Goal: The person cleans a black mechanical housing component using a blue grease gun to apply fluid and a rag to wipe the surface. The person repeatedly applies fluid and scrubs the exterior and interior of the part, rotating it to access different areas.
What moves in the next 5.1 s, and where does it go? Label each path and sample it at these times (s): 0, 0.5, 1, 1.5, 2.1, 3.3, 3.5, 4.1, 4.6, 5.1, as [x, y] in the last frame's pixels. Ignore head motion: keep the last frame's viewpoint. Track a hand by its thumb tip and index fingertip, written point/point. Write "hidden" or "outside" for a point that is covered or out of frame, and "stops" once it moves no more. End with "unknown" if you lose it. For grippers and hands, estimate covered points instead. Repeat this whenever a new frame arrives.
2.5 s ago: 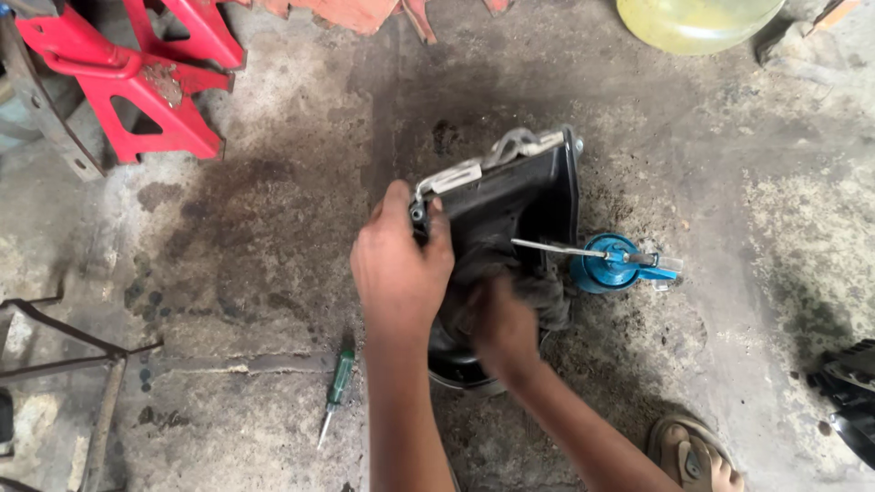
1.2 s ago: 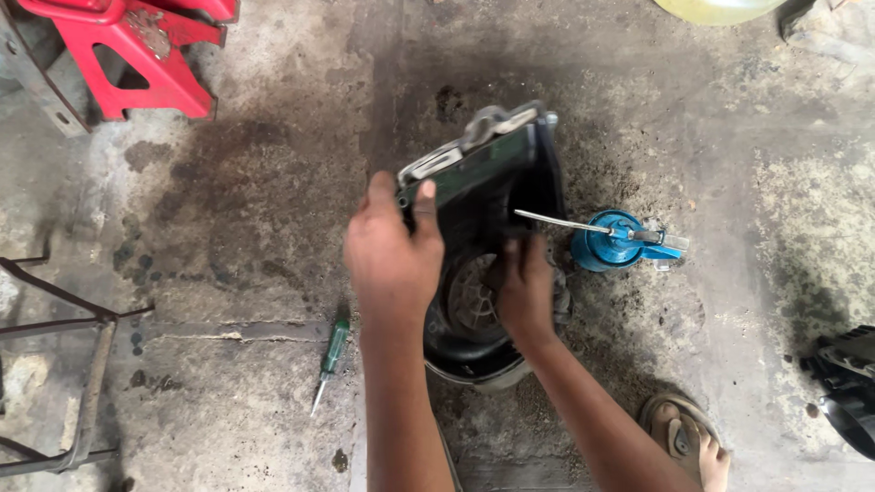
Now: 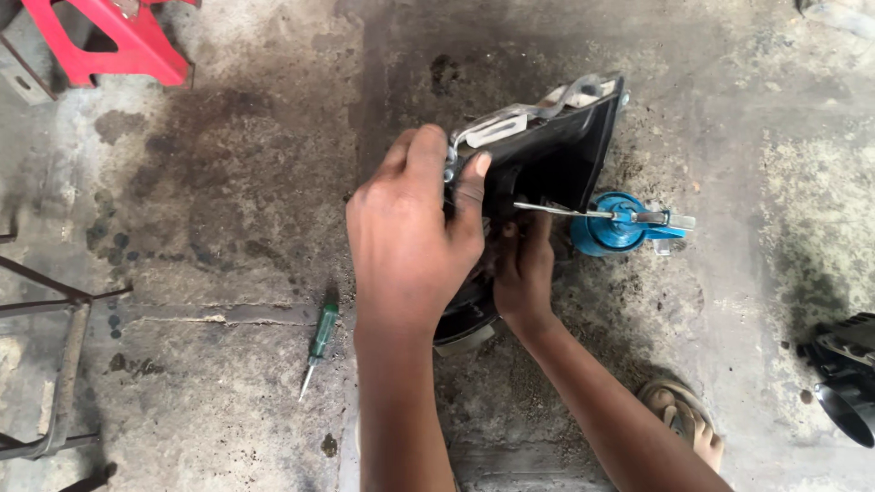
black fan housing with round grille: [503, 198] [504, 224] [467, 213] [363, 205] [365, 200] [354, 207] [246, 156] [155, 133] [402, 196] [396, 188]
dirty grey rag: [503, 253] [532, 279] [488, 283] [485, 281] [488, 253] [648, 264] [693, 267] stops
green-handled screwdriver: [319, 346] [319, 346] [319, 346] [319, 346] [319, 346] [319, 346] [319, 346] [356, 348] [482, 221] [474, 221]
left hand: [484, 160]/[446, 161] [469, 166]/[437, 169] [425, 146]/[388, 149] [307, 146]/[266, 161] [314, 140]/[271, 153] [311, 137]/[252, 165] [103, 109]/[63, 128] [28, 146]/outside [351, 144]/[296, 164] [362, 154]/[312, 170]
right hand: [507, 226]/[517, 197] [454, 259]/[458, 219] [411, 326]/[412, 310] [498, 258]/[480, 279] [467, 257]/[481, 239] unknown

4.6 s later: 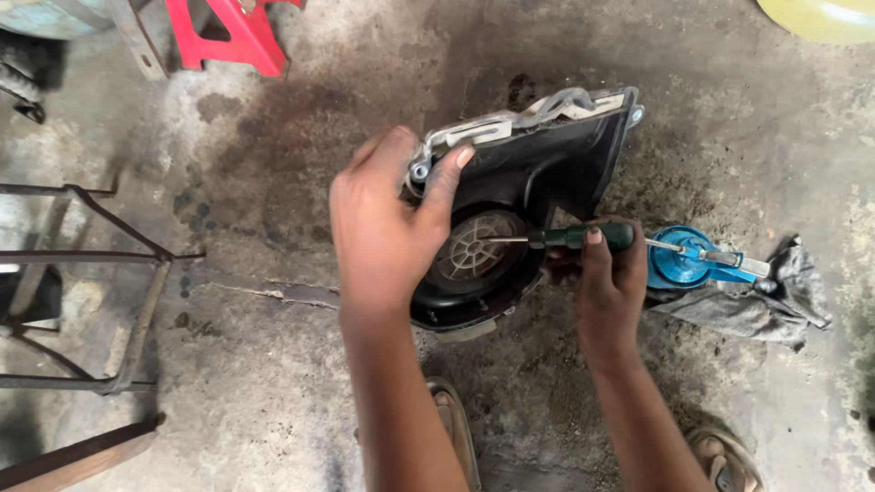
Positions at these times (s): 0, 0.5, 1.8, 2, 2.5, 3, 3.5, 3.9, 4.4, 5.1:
black fan housing with round grille: [503, 202] [502, 193] [523, 196] [524, 218] [531, 286] [502, 247] [506, 236] [500, 224] [509, 225] [526, 201]
green-handled screwdriver: [563, 238] [556, 237] [558, 231] [549, 238] [534, 293] [521, 346] [508, 396] [508, 396] [508, 396] [495, 376]
blue pump oil can with long spout: [681, 260] [681, 260] [681, 260] [681, 260] [681, 260] [681, 260] [689, 281] outside outside outside
left hand: [468, 152]/[417, 163] [479, 161]/[432, 170] [512, 152]/[473, 152] [518, 169]/[477, 162] [517, 257]/[507, 210] [471, 209]/[430, 167] [462, 181]/[420, 149] [455, 173]/[417, 141] [479, 172]/[448, 121] [492, 143]/[440, 105]
right hand: [596, 233]/[592, 230] [550, 237]/[573, 235] [545, 230]/[545, 219] [528, 236]/[533, 225] [521, 254]/[528, 252] [506, 329]/[515, 297] [676, 267]/[708, 235] outside [873, 250]/outside [512, 374]/[482, 357]

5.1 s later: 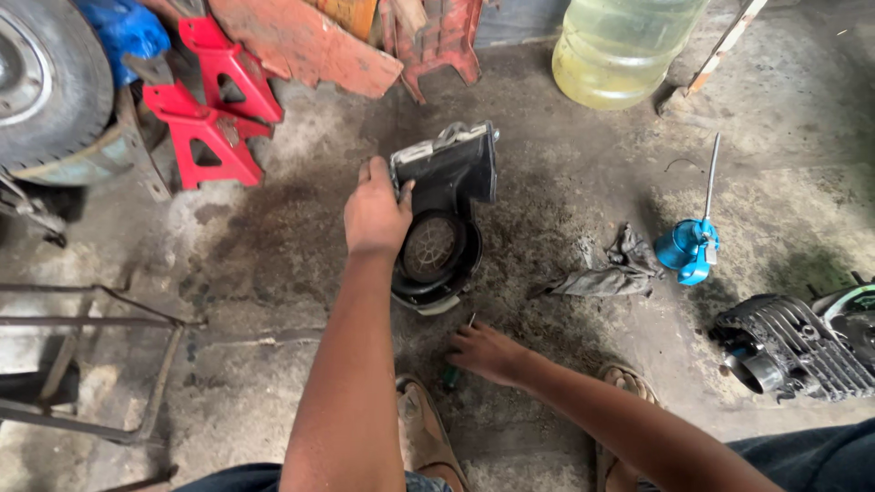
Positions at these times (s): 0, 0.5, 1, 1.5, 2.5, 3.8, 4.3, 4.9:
black fan housing with round grille: [437, 212] [449, 206] [452, 209] [450, 225] [470, 196] [464, 199] stops
green-handled screwdriver: [455, 362] [472, 348] [487, 335] [484, 214] [488, 215] [476, 217] stops
left hand: [412, 183]/[382, 168] [435, 176]/[407, 166] [437, 177]/[412, 166] [423, 171]/[403, 163] [474, 151]/[448, 158] [462, 149]/[448, 165] [458, 149]/[438, 160] [458, 151]/[437, 160]
right hand: [470, 363]/[445, 355] [450, 286]/[446, 269] [493, 328]/[504, 318] [489, 222]/[487, 204] [487, 223]/[482, 209] [467, 223]/[465, 210] stops

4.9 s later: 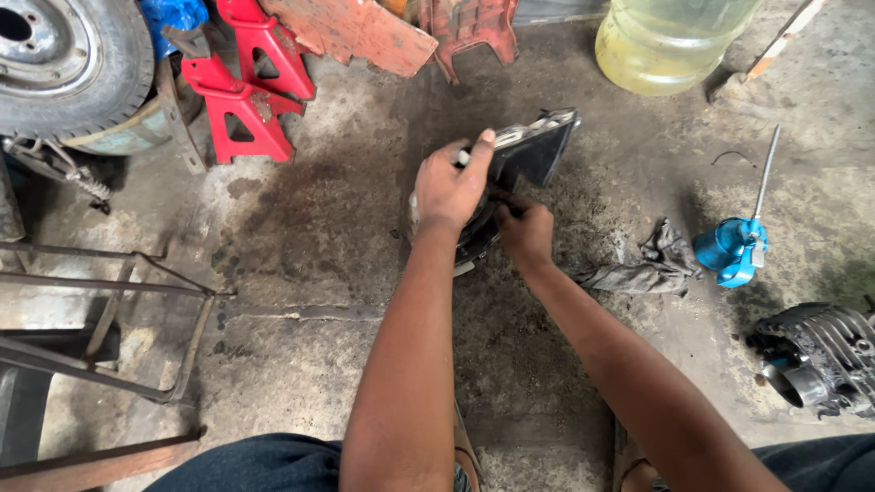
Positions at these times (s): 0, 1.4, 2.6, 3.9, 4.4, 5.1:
green-handled screwdriver: [509, 205] [515, 210] [510, 210] [503, 213] [498, 220] [518, 212]
right hand: [496, 208]/[494, 197] [508, 210]/[506, 196] [503, 210]/[502, 198] [497, 215]/[491, 197] [496, 218]/[491, 200] [511, 210]/[512, 198]

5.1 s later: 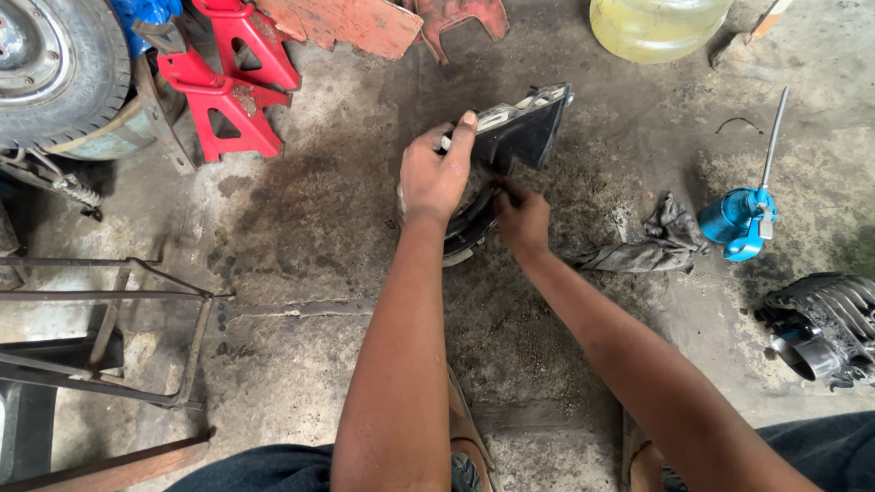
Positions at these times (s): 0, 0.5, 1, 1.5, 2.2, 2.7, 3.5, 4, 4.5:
green-handled screwdriver: [509, 194] [513, 189] [520, 194] [513, 194] [473, 213] [473, 238] [452, 245] [474, 246] [499, 216]
left hand: [472, 115]/[461, 135] [479, 118]/[460, 129] [490, 116]/[463, 124] [489, 117]/[467, 129] [464, 110]/[450, 128] [492, 108]/[465, 118] [463, 97]/[445, 114] [450, 98]/[445, 142] [460, 98]/[449, 120]
right hand: [500, 193]/[501, 180] [502, 187]/[498, 180] [506, 190]/[501, 180] [502, 192]/[498, 184] [470, 217]/[463, 191] [470, 256]/[459, 228] [452, 244]/[440, 219] [468, 247]/[463, 231] [495, 220]/[488, 205]

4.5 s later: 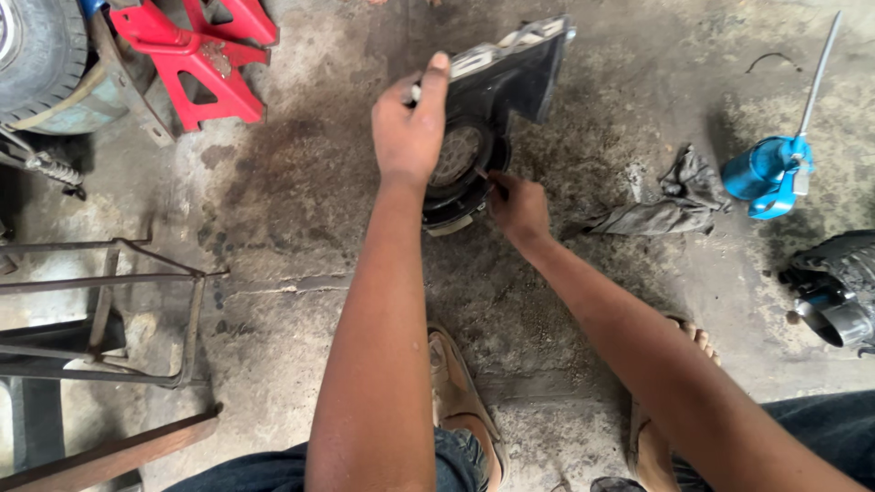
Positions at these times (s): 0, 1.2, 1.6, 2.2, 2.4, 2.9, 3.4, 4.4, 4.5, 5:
black fan housing with round grille: [473, 123] [473, 128] [490, 126] [507, 128] [510, 129] [492, 136] [486, 125] [497, 108] [539, 54] [463, 105]
green-handled screwdriver: [496, 186] [499, 183] [476, 203] [492, 187] [495, 185] [505, 178] [502, 176] [515, 252] stops
left hand: [442, 54]/[434, 81] [458, 63]/[434, 77] [500, 66]/[469, 69] [524, 68]/[486, 70] [530, 68]/[489, 69] [484, 69]/[470, 102] [481, 60]/[454, 75] [502, 45]/[471, 35] [522, 32]/[513, 4] [465, 113]/[464, 93]
right hand: [492, 191]/[484, 174] [498, 181]/[490, 162] [488, 205]/[477, 181] [489, 176]/[484, 157] [491, 177]/[488, 160] [505, 177]/[499, 154] [495, 181]/[482, 162] [608, 215]/[626, 200] [612, 226]/[635, 204] [612, 231]/[628, 211]

